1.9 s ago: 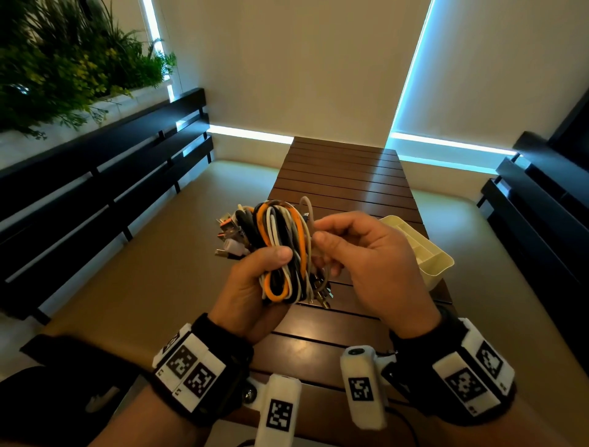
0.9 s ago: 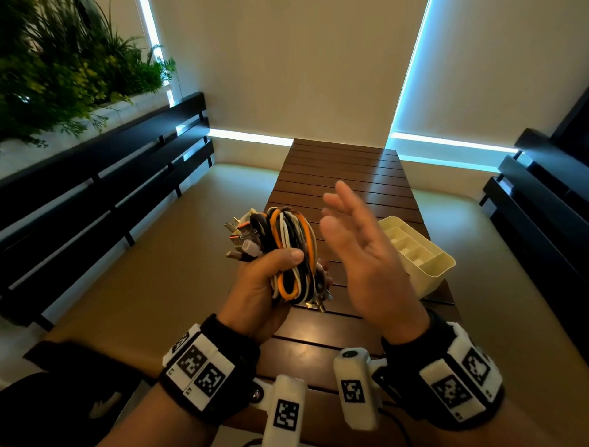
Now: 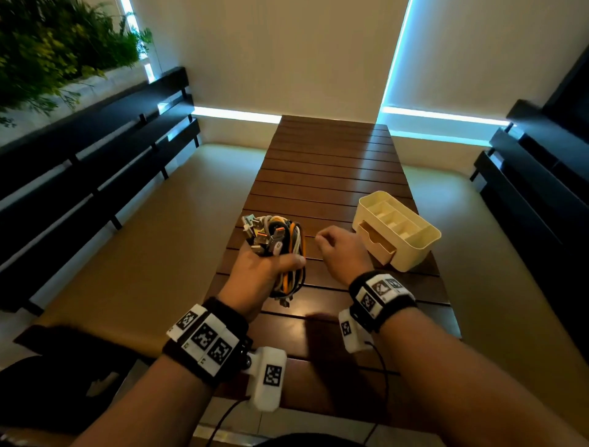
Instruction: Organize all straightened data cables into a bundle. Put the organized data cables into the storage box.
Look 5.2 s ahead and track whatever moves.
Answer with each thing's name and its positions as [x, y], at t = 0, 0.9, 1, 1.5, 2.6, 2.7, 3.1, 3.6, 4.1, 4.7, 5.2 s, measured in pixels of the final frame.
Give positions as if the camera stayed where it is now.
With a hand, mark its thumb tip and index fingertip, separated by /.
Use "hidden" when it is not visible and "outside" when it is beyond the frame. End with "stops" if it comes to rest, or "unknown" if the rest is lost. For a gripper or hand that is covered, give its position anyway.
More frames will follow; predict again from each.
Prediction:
bundle of data cables: [278, 251] [292, 248] [293, 250] [277, 266] [284, 282] [297, 288] [324, 311] [324, 309] [317, 307] [312, 311] [305, 315]
cream storage box with compartments: [395, 230] [373, 237] [361, 243] [319, 278] [311, 266] stops
small pinkish-brown drawer: [375, 243] [357, 252] [347, 262] [313, 308] [313, 315] [317, 318] [305, 317] [301, 314] stops
left hand: [305, 259]/[302, 236] [313, 255]/[313, 230] [313, 257]/[313, 232] [300, 275]/[299, 252] [299, 304]/[290, 275] [308, 311]/[299, 277] [334, 334]/[325, 290] [333, 331]/[318, 289] [321, 330]/[308, 291] [323, 339]/[313, 294] [308, 338]/[310, 294]
right hand: [316, 234]/[313, 236] [388, 252]/[376, 247] [381, 260]/[367, 256] [348, 294]/[334, 294] [335, 331]/[328, 332] [336, 338]/[330, 339] [335, 345]/[332, 346] [340, 333]/[339, 324] [321, 325]/[318, 292] [314, 318]/[313, 298] [302, 336]/[309, 302]

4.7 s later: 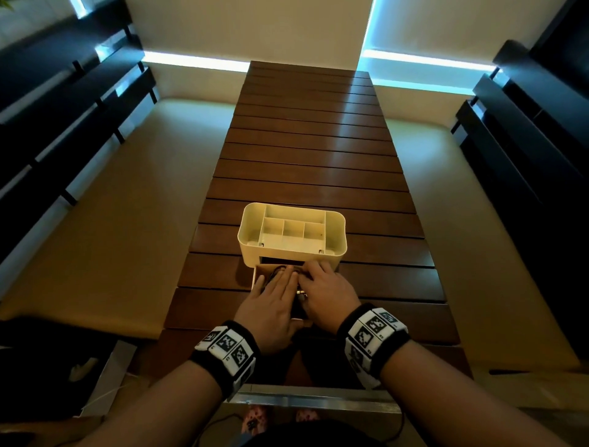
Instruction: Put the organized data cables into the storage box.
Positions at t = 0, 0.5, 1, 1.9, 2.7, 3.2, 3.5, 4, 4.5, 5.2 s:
bundle of data cables: [296, 288] [290, 293] [283, 282] [285, 276] [284, 276] [290, 279] [291, 279] [288, 282] [294, 290] [292, 295]
cream storage box with compartments: [293, 236] [293, 236] [293, 236] [293, 236] [293, 236] [293, 236] [293, 236] [293, 234] [291, 243] [290, 250]
left hand: [310, 317]/[297, 269] [293, 316]/[294, 270] [275, 301]/[284, 266] [283, 295]/[281, 266] [292, 293]/[276, 264] [286, 291]/[275, 262] [287, 292]/[284, 258] [286, 295]/[291, 265] [292, 300]/[298, 270] [281, 305]/[284, 286]
right hand: [299, 295]/[297, 273] [288, 317]/[293, 278] [294, 294]/[289, 272] [299, 307]/[293, 290] [287, 317]/[289, 272] [299, 299]/[301, 301] [297, 292]/[299, 296] [303, 268]/[296, 244] [313, 272]/[292, 258] [310, 278]/[287, 268]

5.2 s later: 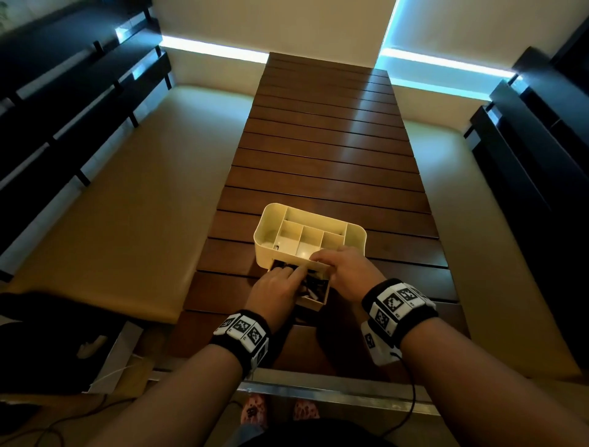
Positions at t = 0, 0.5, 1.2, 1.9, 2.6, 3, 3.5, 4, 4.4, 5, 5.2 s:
left hand: [300, 295]/[303, 276] [302, 296]/[301, 288] [297, 304]/[302, 290] [306, 292]/[308, 222] [306, 281]/[307, 225] [302, 276]/[306, 225] [305, 280]/[304, 225] [299, 287]/[302, 226] [295, 285]/[303, 226] [290, 287]/[304, 228] [286, 282]/[304, 227]
right hand: [330, 270]/[308, 259] [316, 273]/[308, 264] [315, 276]/[307, 259] [318, 280]/[311, 261] [313, 282]/[325, 233] [315, 282]/[325, 234] [312, 276]/[325, 232] [311, 282]/[323, 231] [313, 286]/[323, 240] [321, 289]/[326, 247] [318, 288]/[323, 245]

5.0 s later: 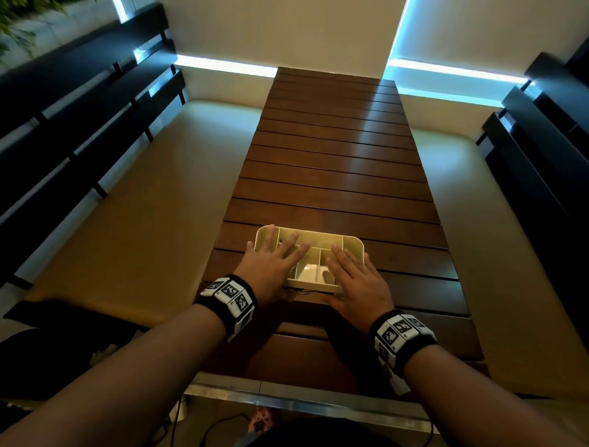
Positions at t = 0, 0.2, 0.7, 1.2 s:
cream storage box with compartments: [308, 260] [311, 260] [329, 245] [330, 243]
small pinkish-brown drawer: [308, 296] [307, 295] [323, 277] [324, 275]
left hand: [293, 298]/[307, 239] [289, 294]/[307, 239] [308, 275]/[327, 226] [311, 274]/[329, 222]
right hand: [325, 301]/[329, 258] [322, 300]/[326, 257] [338, 282]/[339, 241] [339, 279]/[341, 241]

